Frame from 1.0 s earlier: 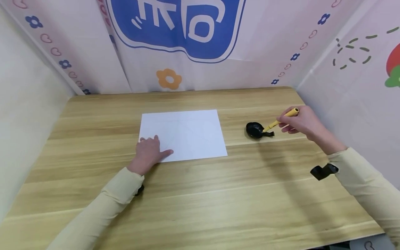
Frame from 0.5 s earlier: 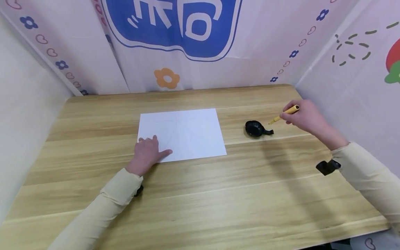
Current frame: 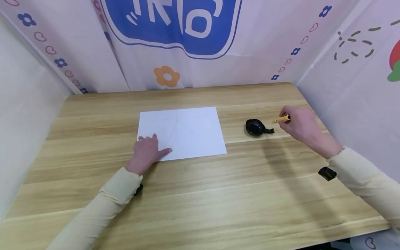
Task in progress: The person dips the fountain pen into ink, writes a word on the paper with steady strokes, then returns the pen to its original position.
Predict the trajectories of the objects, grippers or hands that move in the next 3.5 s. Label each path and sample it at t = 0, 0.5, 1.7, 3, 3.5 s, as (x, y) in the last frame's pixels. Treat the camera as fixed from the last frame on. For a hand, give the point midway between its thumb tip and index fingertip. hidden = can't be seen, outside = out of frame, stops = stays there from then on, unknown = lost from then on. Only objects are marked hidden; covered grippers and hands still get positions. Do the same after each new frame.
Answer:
yellow fountain pen: (283, 119) (276, 131) (270, 129) (269, 135) (269, 135)
right hand: (275, 120) (271, 127) (262, 137) (261, 144) (260, 145)

